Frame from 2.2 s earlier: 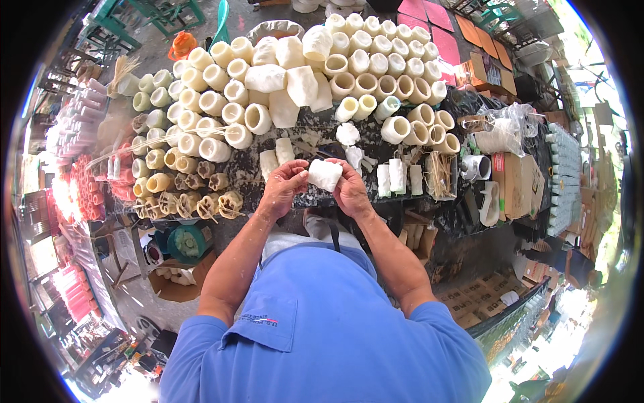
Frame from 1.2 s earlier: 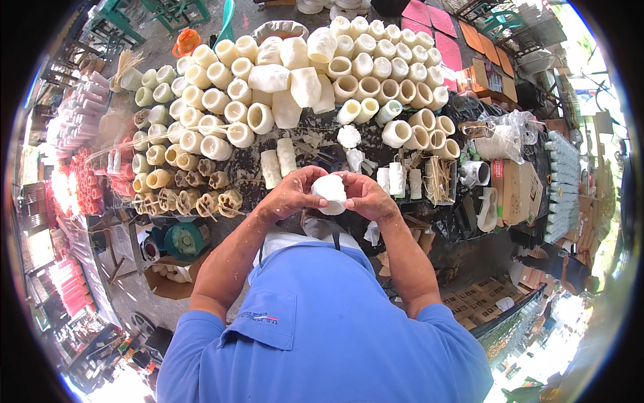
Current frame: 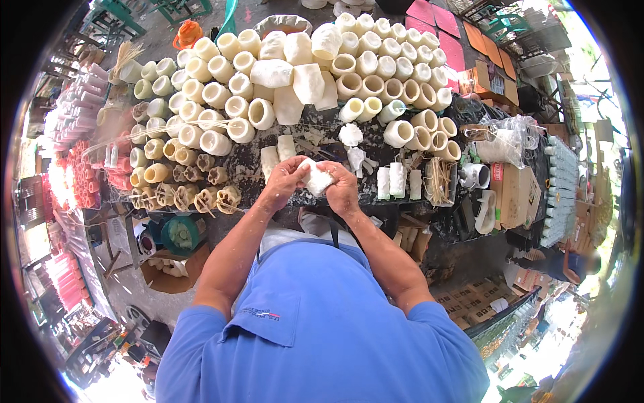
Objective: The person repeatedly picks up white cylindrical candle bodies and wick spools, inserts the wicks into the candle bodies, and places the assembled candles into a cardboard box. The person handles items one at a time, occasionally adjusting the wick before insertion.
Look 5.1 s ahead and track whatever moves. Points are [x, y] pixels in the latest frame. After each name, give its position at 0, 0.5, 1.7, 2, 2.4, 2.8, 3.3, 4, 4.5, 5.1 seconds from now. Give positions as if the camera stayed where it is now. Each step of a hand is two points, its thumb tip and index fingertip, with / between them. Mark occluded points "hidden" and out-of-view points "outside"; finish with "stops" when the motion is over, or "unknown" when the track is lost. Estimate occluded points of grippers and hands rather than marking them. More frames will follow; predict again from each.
cream rubber candle mold: [316, 177] [321, 175] [305, 126] stops
cream rubber candle mold: [287, 148] [287, 148] [305, 180] [303, 183] [302, 182] [299, 186] [298, 183] [297, 183] [299, 177] [309, 182]
left hand: [306, 163]/[311, 160] [316, 152]/[306, 157] [305, 167]/[295, 165] [305, 191]/[300, 176] [298, 201]/[299, 187] [293, 182]/[295, 183] [297, 186]/[294, 177] [288, 180]/[287, 183] [291, 180]/[293, 176] [294, 176]/[294, 185]
right hand: [320, 176]/[319, 163] [330, 186]/[333, 184] [307, 185]/[307, 176] [310, 180]/[309, 178] [308, 187]/[310, 174] [308, 184]/[305, 185] [307, 185]/[306, 181] [313, 181]/[312, 178] [312, 176]/[308, 166] [318, 172]/[319, 178]

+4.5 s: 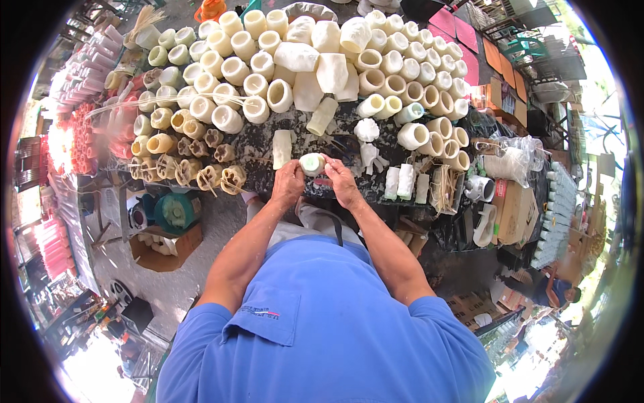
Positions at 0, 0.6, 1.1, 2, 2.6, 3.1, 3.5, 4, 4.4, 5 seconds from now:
cream rubber candle mold: [312, 164] [317, 173] [329, 177] [332, 180] [340, 151] [328, 177] [334, 162] [322, 179] [329, 190] [323, 160]
white candle with green base: [313, 162] [319, 178] [332, 157] [330, 145] [339, 122] [329, 147] [341, 135] [324, 157] [323, 170] [309, 145]
left hand: [300, 168]/[302, 164] [303, 164]/[301, 173] [319, 181]/[310, 151] [330, 204]/[320, 165] [337, 179]/[329, 141] [323, 201]/[311, 173] [326, 174]/[322, 156] [321, 187]/[313, 178] [318, 171]/[316, 176] [321, 160]/[308, 143]
right hand: [322, 167]/[318, 155] [327, 164]/[326, 170] [341, 161]/[327, 165] [323, 209]/[340, 171] [334, 175]/[353, 127] [321, 197]/[344, 166] [328, 173]/[345, 152] [325, 187]/[333, 182] [333, 190]/[335, 182] [330, 170]/[337, 153]

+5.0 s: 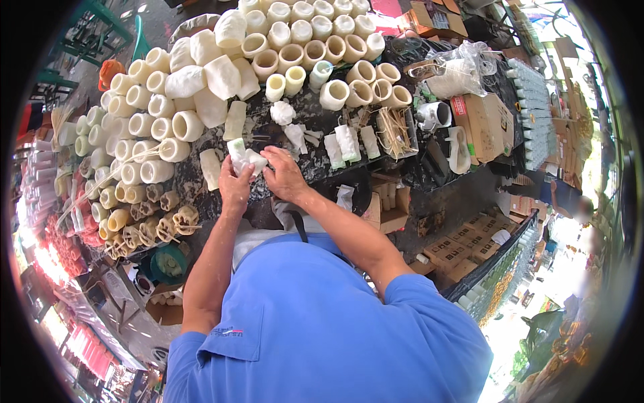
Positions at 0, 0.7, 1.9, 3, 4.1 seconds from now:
cream rubber candle mold: [255, 162] [248, 166] [241, 174] [242, 160] [247, 164]
white candle with green base: [238, 154] [362, 131] [365, 137] stops
left hand: [254, 163]/[237, 153] [253, 173]/[244, 162] [223, 149]/[237, 163] [231, 148]/[240, 147] [236, 161]/[232, 158]
right hand: [266, 168]/[265, 149] [360, 137]/[372, 125] [246, 158]/[238, 161] [256, 134]/[253, 146] [265, 162]/[263, 145]

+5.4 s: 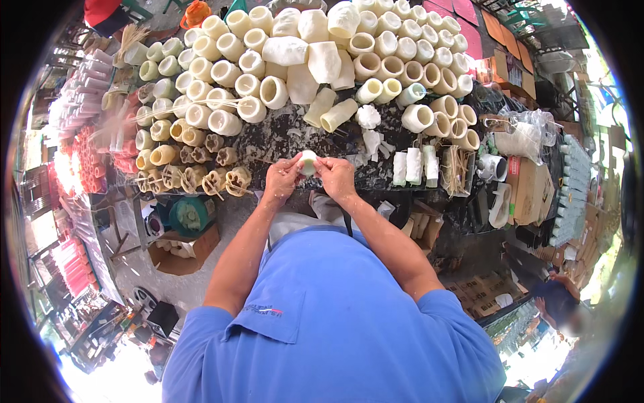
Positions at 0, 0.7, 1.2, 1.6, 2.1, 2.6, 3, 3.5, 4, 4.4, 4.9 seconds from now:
cream rubber candle mold: [307, 162] [305, 156] [305, 152] [303, 147] [300, 165] [304, 158] [303, 163] [302, 161] [312, 162] [316, 161] [311, 160]
white candle with green base: hidden hidden hidden hidden hidden hidden hidden [302, 161] [310, 160] [312, 138] [306, 138]
left hand: [302, 164]/[303, 157] [302, 158]/[301, 146] [304, 158]/[301, 142] [297, 147]/[300, 135] [295, 156]/[298, 150] [300, 163]/[297, 153] [292, 164]/[295, 155] [288, 156]/[290, 162] [298, 154]/[299, 158] [316, 179]/[302, 140] [314, 177]/[304, 149]
right hand: [315, 163]/[314, 161] [311, 156]/[313, 149] [310, 150]/[311, 146] [311, 146]/[307, 138] [308, 161]/[305, 159] [306, 163]/[305, 157] [302, 165]/[308, 158] [313, 156]/[314, 159] [324, 155]/[323, 157] [331, 153]/[325, 157] [317, 183]/[322, 141]

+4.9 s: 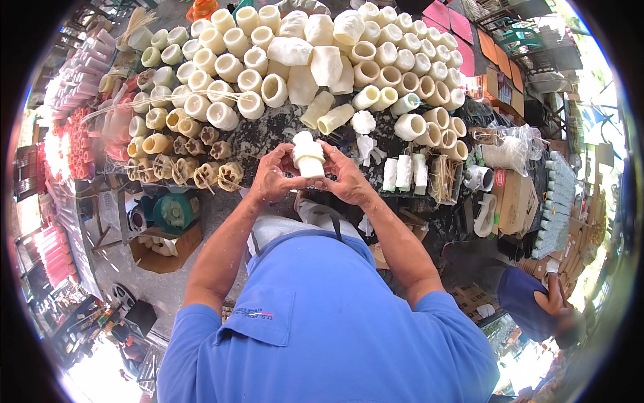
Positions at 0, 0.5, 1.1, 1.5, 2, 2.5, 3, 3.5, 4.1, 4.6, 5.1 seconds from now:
cream rubber candle mold: [309, 160] [322, 148] [314, 172] [311, 163] [318, 163] [311, 168] [309, 185] [326, 165] [314, 152] stops
white candle with green base: [304, 140] [333, 126] [318, 147] [307, 140] [326, 136] [320, 140] [310, 155] [299, 129] stops
left hand: [309, 180]/[300, 151] [313, 169]/[312, 138] [313, 193]/[303, 161] [309, 181]/[303, 168] [313, 176]/[301, 167] [305, 177]/[298, 172] [302, 155]/[306, 155] [315, 179]/[308, 155] [297, 139]/[305, 138] [316, 135]/[318, 137] [306, 133]/[311, 138]
right hand: [311, 185]/[318, 145] [317, 176]/[334, 144] [315, 193]/[325, 164] [311, 175]/[321, 164] [315, 174]/[328, 159] [312, 175]/[320, 163] [310, 185]/[317, 175] [332, 169]/[336, 165] [319, 155]/[318, 151] [317, 145]/[316, 138] [320, 141]/[311, 139]

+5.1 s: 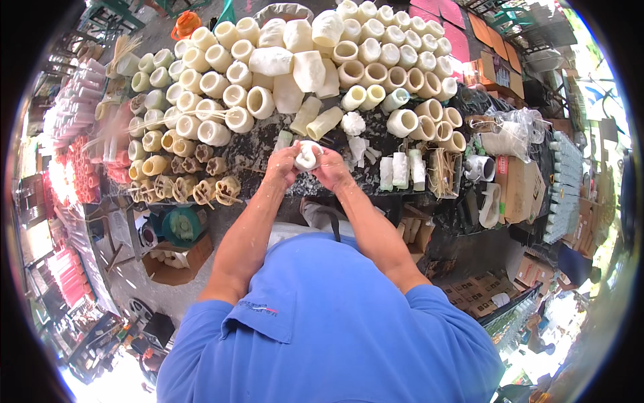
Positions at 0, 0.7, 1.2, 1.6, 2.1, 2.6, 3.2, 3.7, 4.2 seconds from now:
cream rubber candle mold: [307, 155] [303, 159] [301, 154] [353, 114] [293, 149] [299, 147] [294, 159] [327, 130] [309, 111]
white candle with green base: [283, 141] [283, 141] [283, 141] [283, 141] hidden hidden hidden hidden [286, 154]
left hand: [298, 140]/[304, 144] [297, 146]/[300, 148] [274, 133]/[282, 147] [252, 136]/[286, 138] [255, 121]/[287, 124] [293, 128]/[287, 123] [274, 130]/[283, 131] [300, 134]/[294, 125] [284, 156]/[283, 158]
right hand: [311, 147]/[303, 146] [300, 165]/[303, 146] [309, 154]/[317, 149] [340, 141]/[351, 125] [304, 167]/[302, 152] [301, 158]/[310, 138] [296, 172]/[309, 153] [322, 138]/[322, 142] [297, 161]/[304, 158]

